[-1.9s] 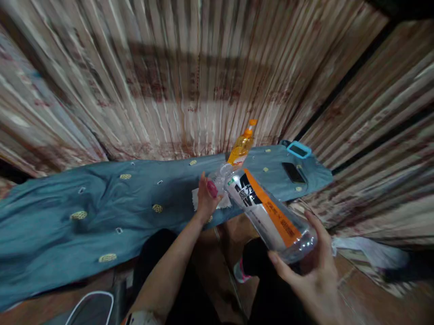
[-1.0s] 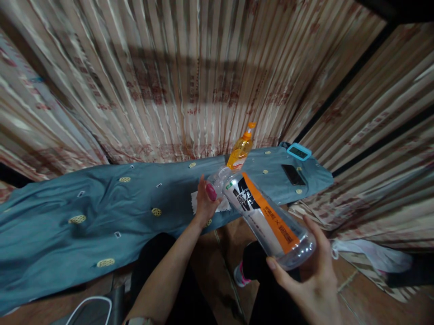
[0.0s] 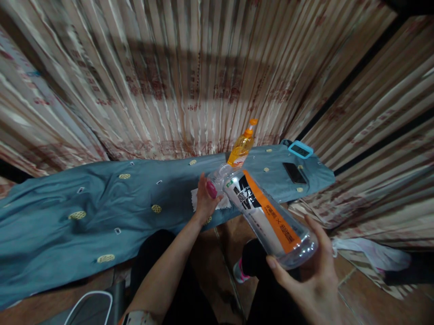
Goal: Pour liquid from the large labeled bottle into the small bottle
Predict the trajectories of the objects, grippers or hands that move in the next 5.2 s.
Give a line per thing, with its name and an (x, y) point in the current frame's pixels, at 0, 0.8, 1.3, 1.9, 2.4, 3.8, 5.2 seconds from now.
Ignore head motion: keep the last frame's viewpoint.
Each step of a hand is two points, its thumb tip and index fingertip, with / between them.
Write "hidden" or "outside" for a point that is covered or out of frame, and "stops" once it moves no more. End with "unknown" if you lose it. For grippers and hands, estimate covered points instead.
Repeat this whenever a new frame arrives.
left hand: (223, 195)/(204, 173) (225, 194)/(204, 173) (225, 193)/(205, 173) (222, 194)/(211, 178) stops

